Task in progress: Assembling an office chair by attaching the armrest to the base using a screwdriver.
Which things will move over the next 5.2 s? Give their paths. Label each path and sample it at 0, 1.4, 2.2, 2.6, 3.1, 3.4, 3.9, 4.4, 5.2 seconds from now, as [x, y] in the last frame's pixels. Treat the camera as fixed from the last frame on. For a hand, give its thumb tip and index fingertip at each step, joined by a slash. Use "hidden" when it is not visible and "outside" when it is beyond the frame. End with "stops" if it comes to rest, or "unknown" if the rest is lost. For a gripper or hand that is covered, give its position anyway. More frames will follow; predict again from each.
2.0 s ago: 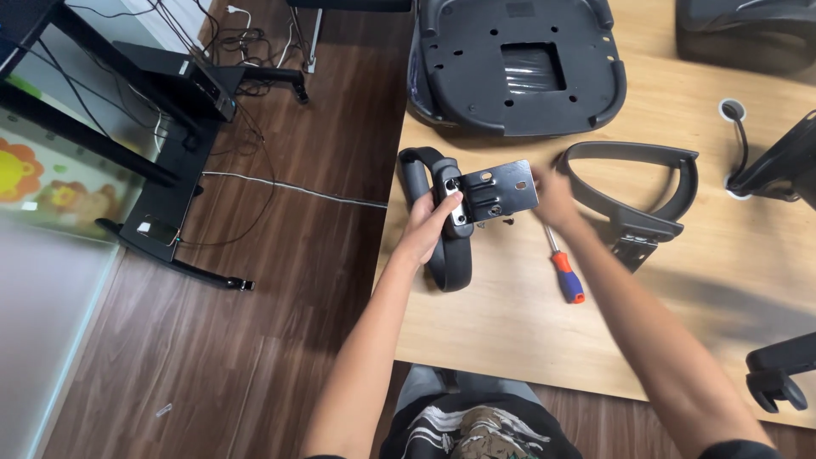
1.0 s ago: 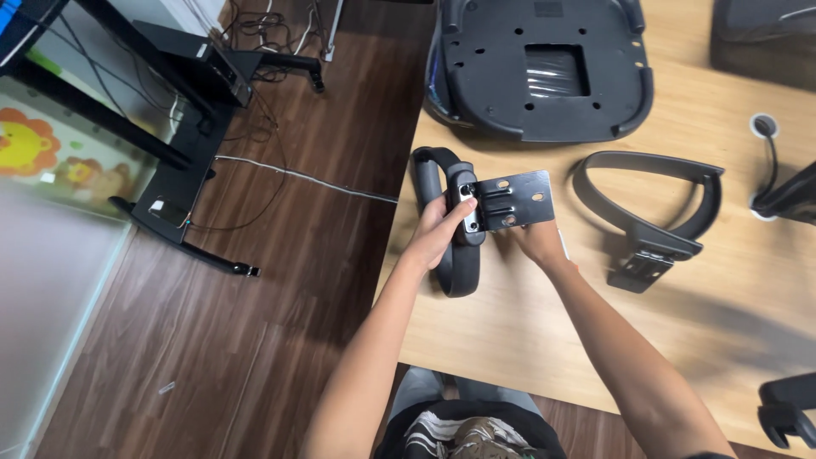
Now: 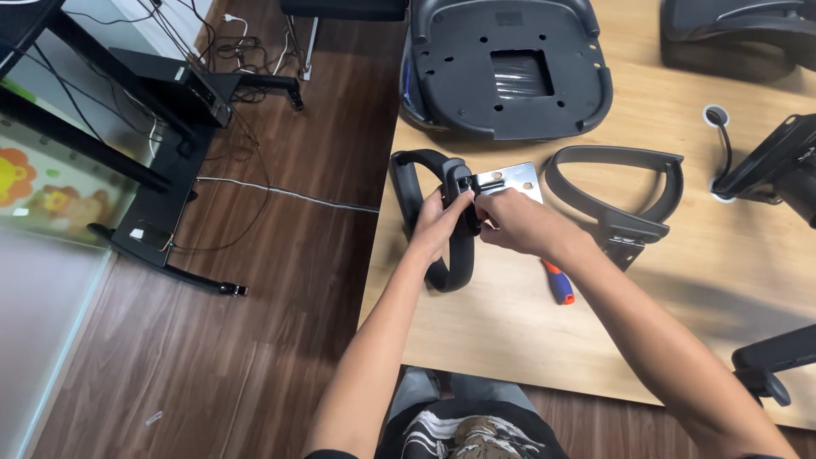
black loop armrest with metal bracket: [446, 214] [444, 219] [448, 223] [448, 223] [447, 221] [438, 211] [435, 201] [440, 199] [442, 197]
left hand: [471, 193]/[470, 191] [463, 196]/[465, 195] [467, 196]/[470, 196] [471, 197]/[472, 197] [464, 194]/[465, 195] [437, 185]/[442, 183] [439, 181]/[441, 183] [445, 178]/[448, 182] [447, 177]/[450, 179]
right hand: [486, 231]/[489, 223] [468, 230]/[466, 216] [475, 232]/[479, 215] [475, 233]/[475, 220] [486, 217]/[481, 204] [515, 229]/[518, 216] [507, 243]/[509, 234] [493, 226]/[496, 209] [485, 196]/[480, 184]

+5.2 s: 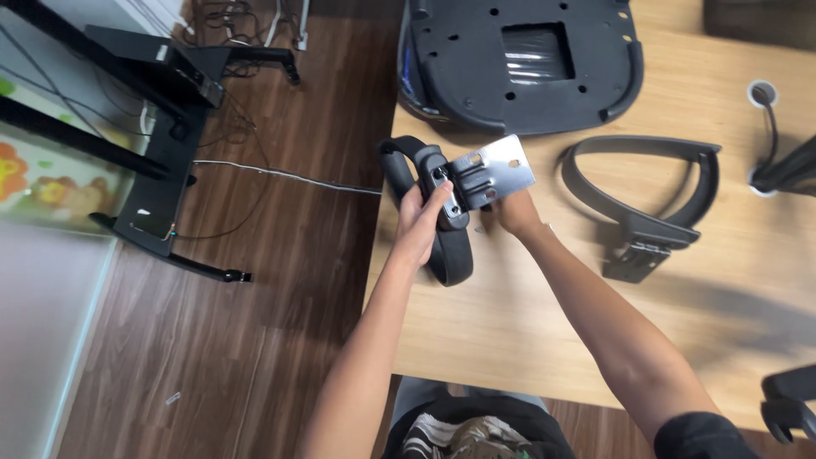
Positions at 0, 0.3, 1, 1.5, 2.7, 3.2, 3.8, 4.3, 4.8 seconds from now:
black loop armrest with metal bracket: [441, 204] [435, 210] [463, 225] [473, 213] [473, 220] stops
left hand: [447, 183]/[451, 183] [442, 188]/[447, 185] [478, 199]/[481, 195] [487, 185]/[486, 183] [481, 197]/[482, 189] [489, 200]/[488, 191] [496, 201]/[495, 196] stops
right hand: [492, 191]/[487, 178] [475, 185]/[472, 176] [515, 249]/[508, 239] [521, 274]/[522, 270] [497, 291]/[491, 281] [509, 237]/[505, 226] [513, 230]/[508, 223] [508, 243]/[514, 228] [505, 242]/[506, 225]

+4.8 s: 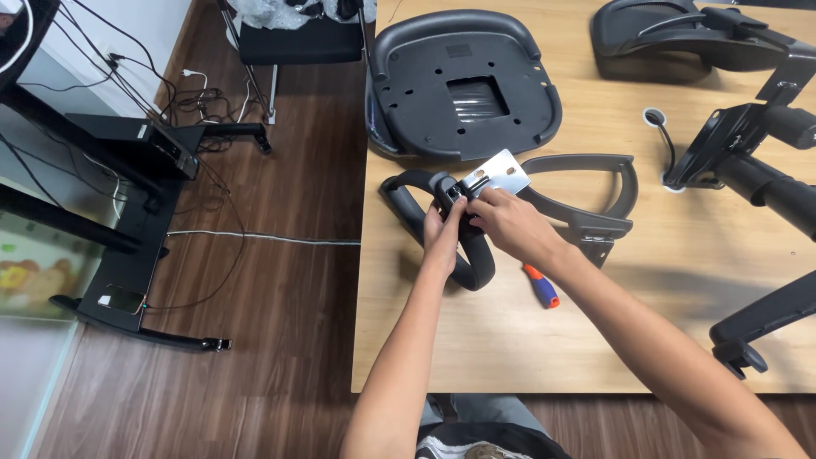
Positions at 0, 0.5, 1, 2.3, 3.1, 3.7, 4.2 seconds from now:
black loop armrest with metal bracket: [450, 218] [450, 217] [453, 218] [467, 228] stops
red and blue screwdriver: [534, 274] [534, 274] [534, 274] [584, 218] [537, 217] [530, 218] [542, 216]
left hand: [462, 197]/[460, 194] [461, 197]/[458, 194] [465, 196]/[462, 195] [481, 203]/[481, 200] stops
right hand: [475, 223]/[473, 209] [469, 222]/[478, 205] [475, 224]/[484, 210] [604, 226]/[617, 199] [559, 233]/[552, 203] [534, 226]/[535, 199] [563, 224]/[559, 187]

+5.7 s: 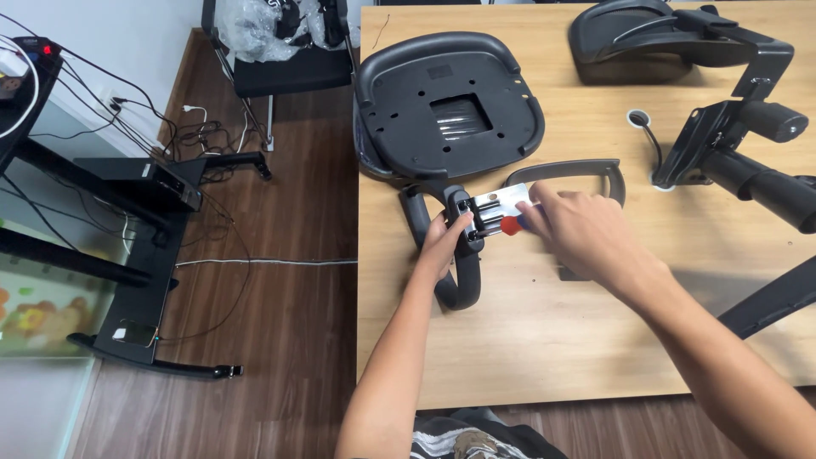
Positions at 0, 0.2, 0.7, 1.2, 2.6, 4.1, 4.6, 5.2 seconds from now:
right hand: [525, 209]/[543, 209] [536, 231]/[529, 194] [529, 208]/[544, 198] [531, 211]/[540, 209] [522, 203]/[543, 210] [528, 219]/[540, 203] [510, 209]/[535, 197] [502, 210]/[541, 202]

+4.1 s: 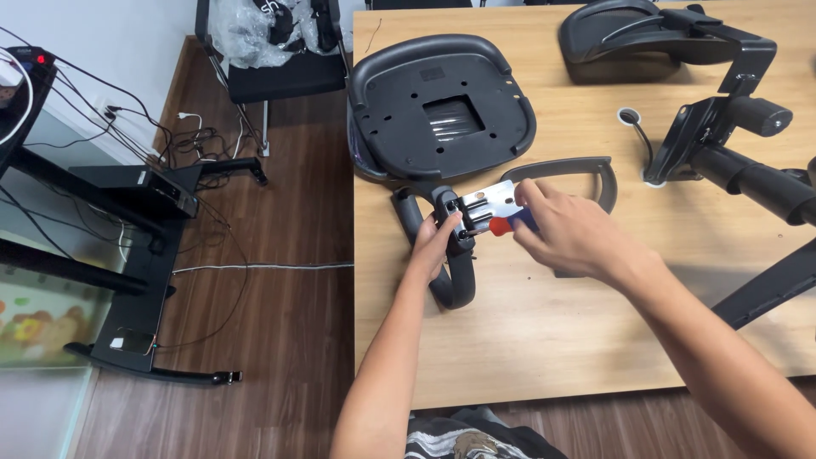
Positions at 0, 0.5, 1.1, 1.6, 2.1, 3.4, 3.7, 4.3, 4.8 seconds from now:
right hand: [518, 219]/[530, 203] [501, 209]/[525, 197] [493, 210]/[531, 202] [510, 228]/[511, 201] [511, 229]/[517, 197] [504, 212]/[518, 194] [506, 230]/[500, 205] [499, 235]/[507, 213] [497, 231]/[519, 217]

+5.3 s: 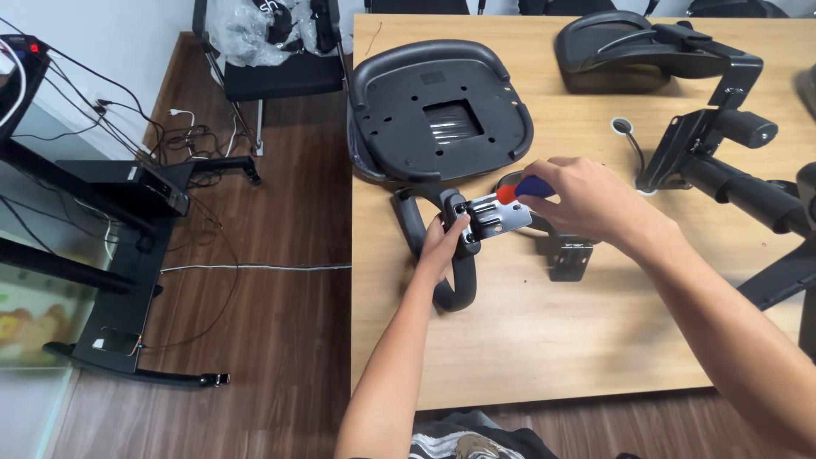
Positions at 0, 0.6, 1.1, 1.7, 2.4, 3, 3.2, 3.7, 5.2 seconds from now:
red and blue screwdriver: [510, 194] [500, 191] [502, 193] [490, 196] [486, 195] stops
right hand: [520, 203]/[523, 182] [511, 200]/[516, 180] [512, 202]/[513, 181] [510, 206]/[498, 179] [482, 183]/[497, 168] [485, 163]/[509, 169] [496, 183]/[505, 161] [489, 168]/[508, 159] [492, 176]/[499, 170]

